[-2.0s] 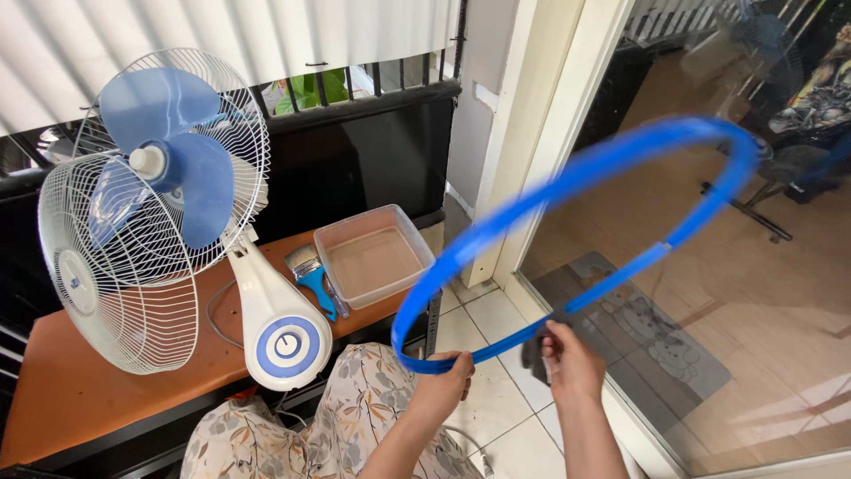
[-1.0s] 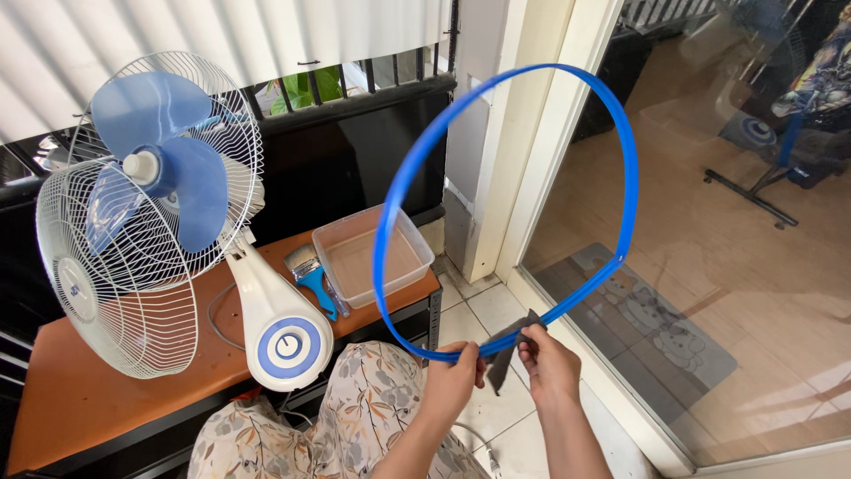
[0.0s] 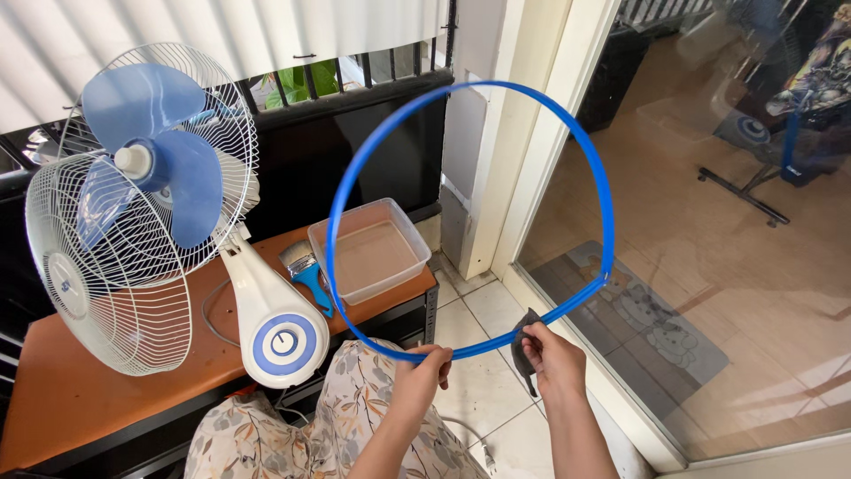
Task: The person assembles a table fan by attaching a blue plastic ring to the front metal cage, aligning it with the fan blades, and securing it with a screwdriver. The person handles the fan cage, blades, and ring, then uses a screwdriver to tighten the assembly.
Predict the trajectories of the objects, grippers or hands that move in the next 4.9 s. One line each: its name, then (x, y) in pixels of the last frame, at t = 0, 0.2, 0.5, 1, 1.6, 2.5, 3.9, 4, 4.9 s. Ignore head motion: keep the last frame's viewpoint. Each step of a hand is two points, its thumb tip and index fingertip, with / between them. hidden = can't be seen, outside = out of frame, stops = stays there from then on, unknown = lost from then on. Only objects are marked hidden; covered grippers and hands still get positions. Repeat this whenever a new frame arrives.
blue plastic ring: (471, 220) (465, 203) (490, 212) (479, 226) (476, 219) (396, 202) (229, 224) (150, 222) outside
dark gray cloth: (524, 350) (501, 349) (477, 353) (533, 352) (517, 340) (515, 341) (406, 336) (351, 349) outside
left hand: (448, 349)/(446, 371) (467, 343)/(467, 363) (459, 347)/(464, 369) (457, 357)/(456, 383) (457, 362)/(458, 384) (416, 345)/(414, 367) (304, 367)/(293, 392) (264, 373)/(251, 402) (30, 352)/(9, 389)
right hand: (529, 328)/(528, 330) (514, 327)/(514, 330) (496, 336)/(495, 340) (555, 327)/(554, 331) (527, 324)/(529, 327) (552, 320)/(541, 324) (449, 262)/(442, 262) (411, 263)/(403, 265) (119, 351)/(109, 348)

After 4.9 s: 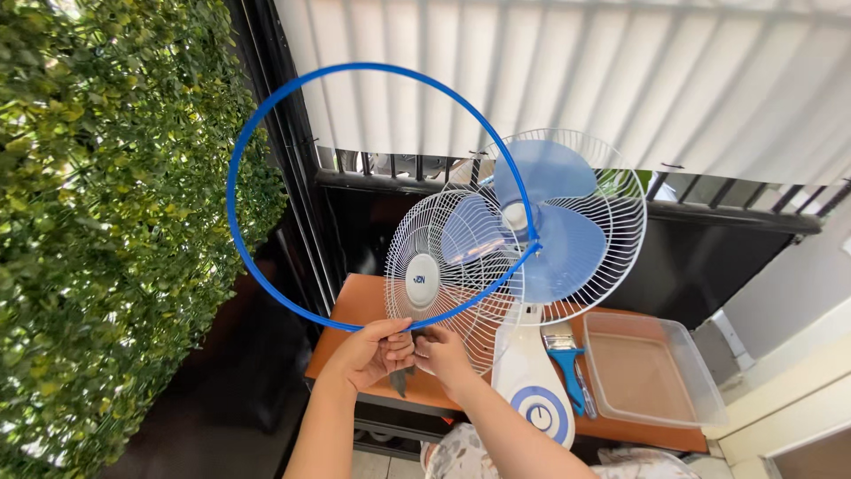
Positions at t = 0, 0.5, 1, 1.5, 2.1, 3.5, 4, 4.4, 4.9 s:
blue plastic ring: (382, 197) (375, 241) (371, 251) (375, 280) (343, 283) (382, 338) (388, 320) stops
white wire front fan cage: (452, 282) (452, 282) (452, 282) (444, 283) (574, 210) (540, 215) (532, 219) (521, 201) (538, 234)
dark gray cloth: (400, 377) (386, 357) stops
left hand: (405, 317)/(388, 337) (404, 318)/(390, 339) (402, 336)/(387, 358) (399, 352)/(400, 360) (391, 357)/(399, 358) (390, 393)/(387, 414) (445, 295)/(434, 284) (425, 236)/(416, 235) (397, 216)/(397, 216)
right hand: (417, 339)/(408, 332) (414, 367)/(415, 337) (493, 352)/(510, 343) (506, 311)/(492, 310) (664, 310)/(662, 308) (621, 306)/(629, 306) (607, 305)/(603, 307) (610, 291)/(597, 279) (689, 235)/(674, 243)

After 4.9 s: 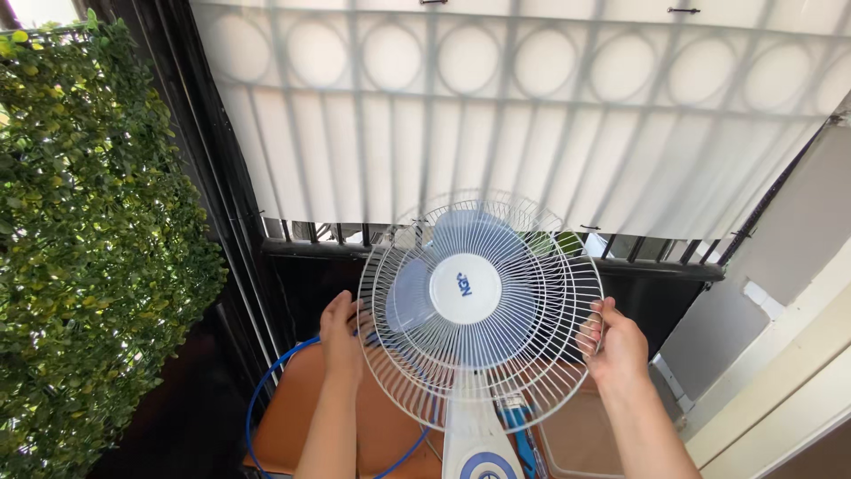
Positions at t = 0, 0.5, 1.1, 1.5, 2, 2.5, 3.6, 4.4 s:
white wire front fan cage: (476, 306) (438, 278) (458, 291) (464, 291) (469, 298) (468, 293) (467, 302) (543, 336)
white fan body with blue blades: (476, 342) (476, 342) (476, 342) (476, 342) (476, 342) (460, 327) (464, 341) (512, 371)
left hand: (348, 295)/(350, 295) (354, 318)/(351, 325) (390, 296)/(364, 304) (395, 299)/(371, 304) (399, 296)/(372, 302) (394, 287)/(367, 272) (392, 308)/(359, 288) (454, 311)/(403, 280)
right hand: (607, 300)/(595, 308) (536, 322)/(525, 316) (539, 286)/(561, 273) (541, 287)/(567, 275) (530, 266)/(559, 260) (544, 282)/(562, 266) (548, 294)/(571, 279) (678, 369)/(697, 366)

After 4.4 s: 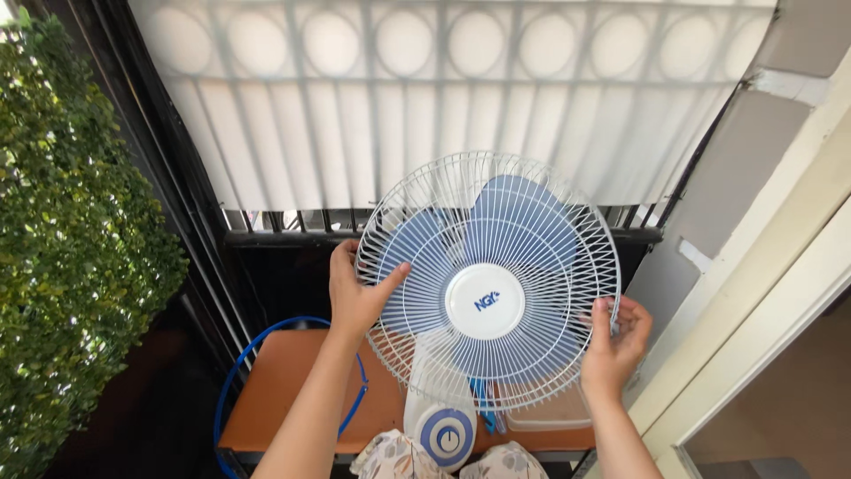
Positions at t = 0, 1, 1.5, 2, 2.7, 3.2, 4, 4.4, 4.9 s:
white wire front fan cage: (487, 285) (477, 290) (475, 289) (468, 294) (476, 287) (473, 280) (454, 283) stops
white fan body with blue blades: (463, 319) (456, 321) (456, 323) (452, 321) (449, 326) (447, 316) (440, 317) stops
left hand: (407, 268)/(361, 246) (400, 261)/(352, 251) (397, 255)/(355, 254) (384, 267)/(346, 241) (314, 247)/(346, 247) (354, 251)/(343, 246) (348, 251)/(342, 246) (338, 247)/(332, 248) (338, 237)/(331, 251)
right hand: (600, 304)/(616, 301) (593, 275)/(612, 282) (576, 268)/(597, 271) (598, 246)/(596, 266) (616, 227)/(618, 264) (608, 235)/(603, 253) (568, 237)/(565, 258) (556, 231)/(563, 257) (554, 230)/(561, 245)

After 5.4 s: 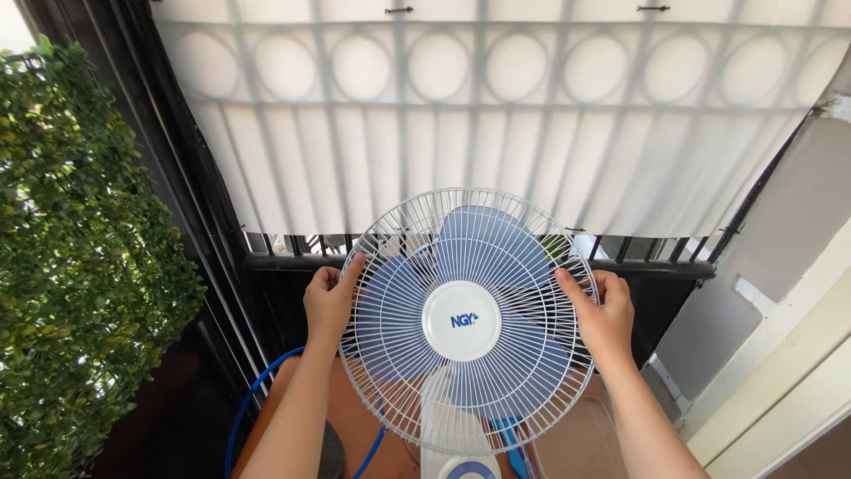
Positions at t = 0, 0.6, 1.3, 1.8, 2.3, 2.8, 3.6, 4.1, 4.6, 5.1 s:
blue plastic ring: (306, 422) (306, 422) (315, 434) (297, 428) (279, 419) (417, 417) (462, 355) (449, 331) (462, 327) (467, 314)
white wire front fan cage: (467, 321) (455, 316) (456, 304) (459, 306) (459, 308) (458, 310) stops
white fan body with blue blades: (463, 354) (458, 349) (452, 342) (456, 345) (460, 356) (468, 358) (477, 341) (472, 341) (462, 341) (464, 333)
left hand: (359, 258)/(347, 287) (354, 267)/(363, 289) (386, 413)/(372, 403) (358, 402)/(342, 396) (275, 390)/(262, 384) (421, 307)/(408, 303) (528, 252)/(501, 230) (351, 282)/(358, 310) (385, 305)/(363, 315) (381, 304)/(361, 316)
right hand: (562, 274)/(581, 289) (531, 272)/(545, 280) (534, 271)/(546, 281) (539, 271)/(551, 283) (530, 268)/(547, 286) (533, 269)/(554, 288) (533, 286)/(562, 283) (542, 293)/(563, 290) (562, 282)/(563, 284) (572, 264)/(569, 282)

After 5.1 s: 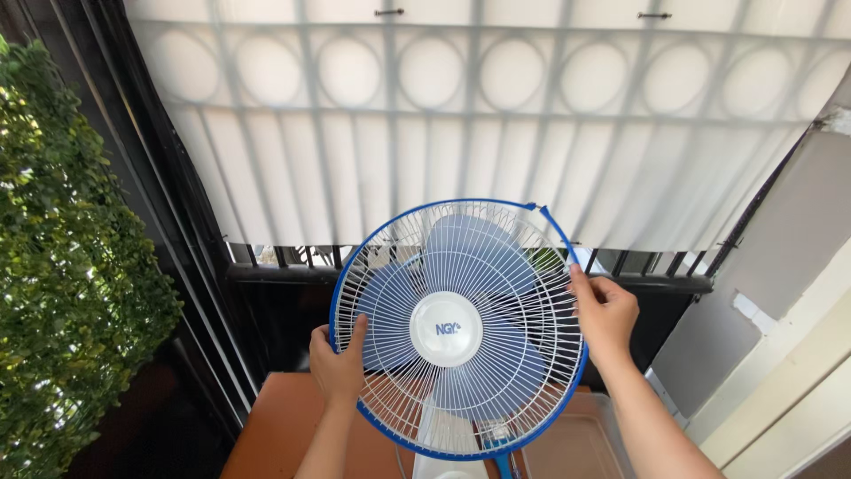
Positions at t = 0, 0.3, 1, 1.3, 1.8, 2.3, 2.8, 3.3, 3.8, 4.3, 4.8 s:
blue plastic ring: (459, 329) (456, 328) (465, 316) (477, 338) (479, 384) (461, 392) (458, 385) (465, 392) (477, 392) (473, 387) (465, 388)
white wire front fan cage: (455, 327) (454, 326) (461, 321) (474, 347) (475, 389) (457, 399) (454, 396) (458, 403) (469, 399) (464, 395) (458, 398)
white fan body with blue blades: (456, 353) (455, 350) (446, 354) (452, 378) (454, 440) (443, 458) (437, 453) (440, 468) (441, 472) (436, 455) (443, 444)
left hand: (364, 319)/(342, 331) (366, 313)/(337, 324) (364, 321)/(335, 320) (351, 338)/(320, 330) (328, 360)/(313, 368) (304, 372)/(304, 394) (299, 371)/(291, 383) (294, 373)/(301, 395) (277, 366)/(306, 401) (269, 355)/(305, 388) (275, 358)/(303, 395)
right hand: (573, 271)/(570, 290) (568, 261)/(571, 286) (599, 268)/(593, 295) (649, 282)/(640, 312) (663, 304)/(660, 317) (638, 310)/(638, 306) (629, 293)/(636, 289) (629, 273)/(635, 284) (637, 263)/(613, 263) (638, 270)/(621, 265) (630, 276)/(624, 257)

